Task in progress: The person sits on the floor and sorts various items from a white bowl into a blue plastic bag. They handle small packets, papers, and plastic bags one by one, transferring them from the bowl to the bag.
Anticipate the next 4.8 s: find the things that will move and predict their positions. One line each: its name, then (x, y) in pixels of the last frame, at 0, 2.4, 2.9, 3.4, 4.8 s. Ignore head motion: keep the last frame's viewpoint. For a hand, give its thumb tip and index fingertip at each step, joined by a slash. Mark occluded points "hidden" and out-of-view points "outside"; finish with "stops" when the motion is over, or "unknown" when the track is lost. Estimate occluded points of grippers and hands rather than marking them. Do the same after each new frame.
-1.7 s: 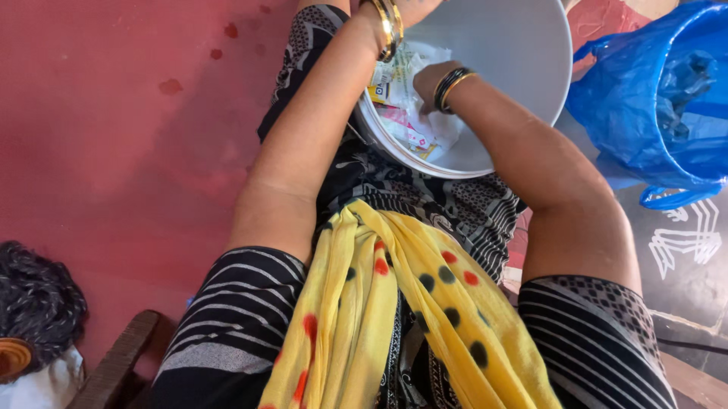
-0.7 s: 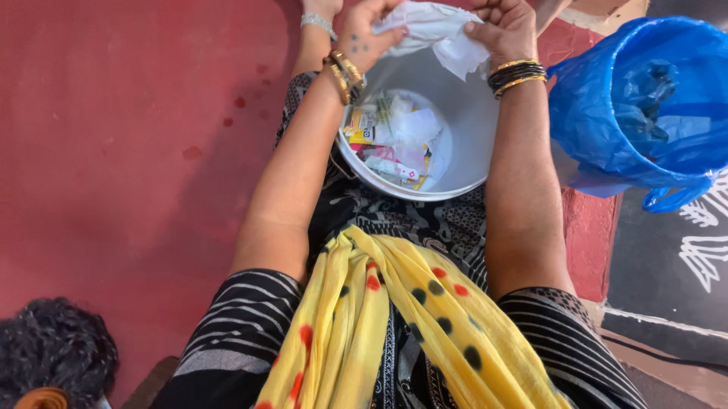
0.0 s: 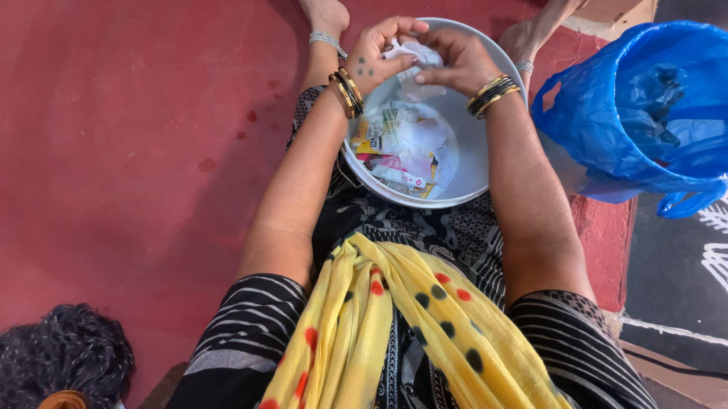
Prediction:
crumpled white tissue: hidden (415, 128) (407, 130) (408, 102) hidden
right hand: (423, 76)/(423, 46) (608, 85)/(608, 76) (423, 143)/(421, 131) (425, 92)/(419, 87) unknown

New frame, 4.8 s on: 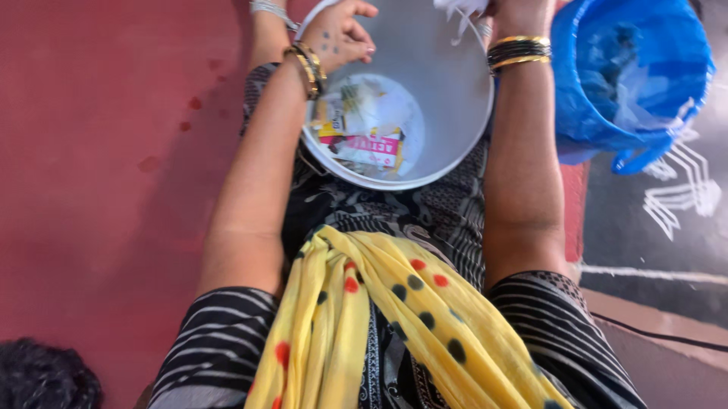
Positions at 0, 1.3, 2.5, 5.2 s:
white plastic bucket: (398, 89) (412, 84) (418, 86) hidden
left hand: (369, 47)/(373, 11) (383, 36)/(378, 36) (382, 48)/(377, 48) unknown

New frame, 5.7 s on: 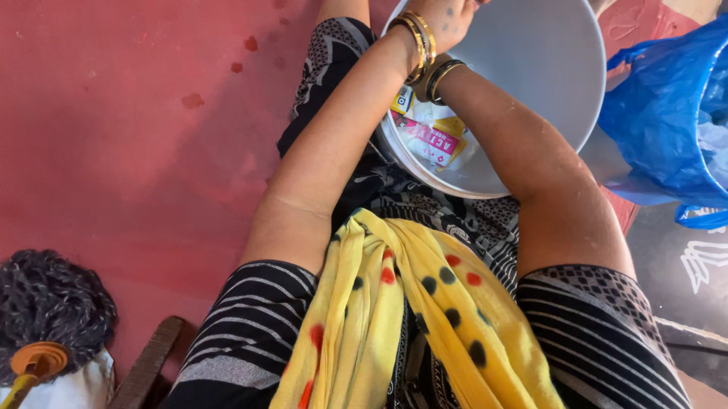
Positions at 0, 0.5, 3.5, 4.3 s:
white plastic bucket: (491, 86) hidden (486, 85) (506, 94)
clear printed plastic wrapper: (432, 84) (432, 84) (447, 80) (521, 9)
right hand: (421, 86)/(413, 78) (507, 10)/outside (451, 49)/(453, 42) (536, 31)/(542, 22)

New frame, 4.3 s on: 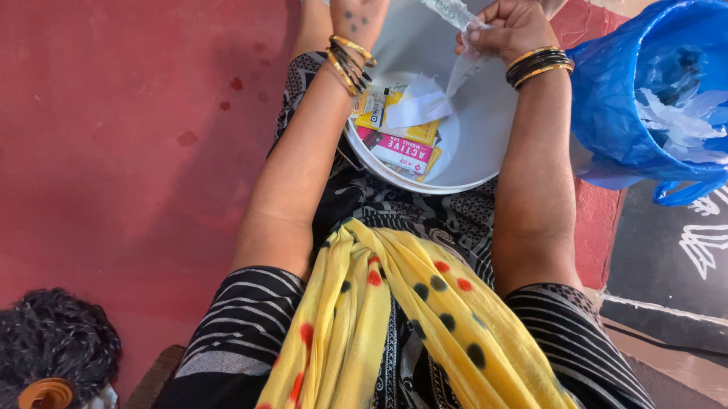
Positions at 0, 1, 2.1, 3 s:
clear printed plastic wrapper: (457, 20) (424, 26) (442, 30) (550, 32)
left hand: outside (418, 1)/(425, 3) (438, 25)/(442, 30) (455, 57)/(460, 54)
right hand: (473, 37)/(477, 28) (416, 55)/(407, 49) unknown

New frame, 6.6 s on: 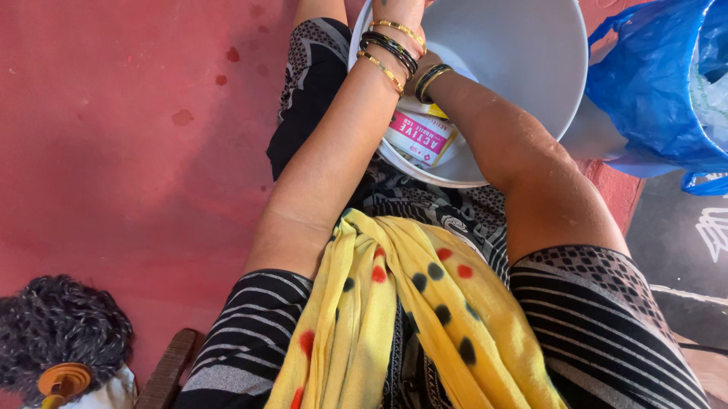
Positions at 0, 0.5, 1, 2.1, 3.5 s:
white paper scrap: hidden hidden (451, 16) outside (479, 7)
right hand: (393, 86)/(396, 74) (390, 91)/(392, 78) (462, 13)/(470, 10) outside outside

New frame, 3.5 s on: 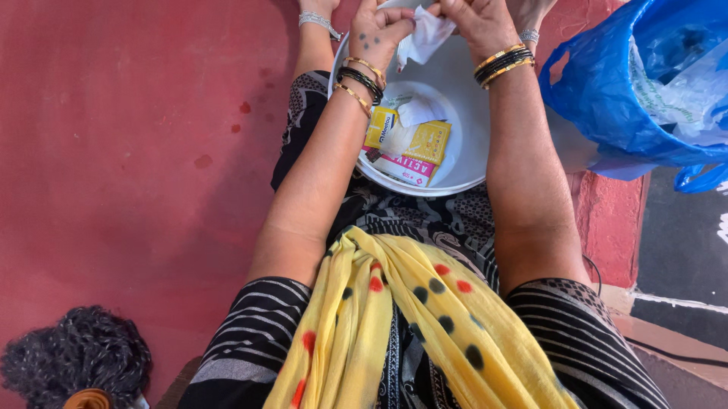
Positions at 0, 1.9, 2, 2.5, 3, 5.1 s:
white printed receipt: (421, 109) (421, 109) (424, 103) (433, 83) (417, 57) hidden
right hand: (440, 8)/(434, 6) (422, 108)/(412, 94) (414, 120)/(408, 103) (419, 63)/(424, 44) (430, 20)/(432, 9) unknown

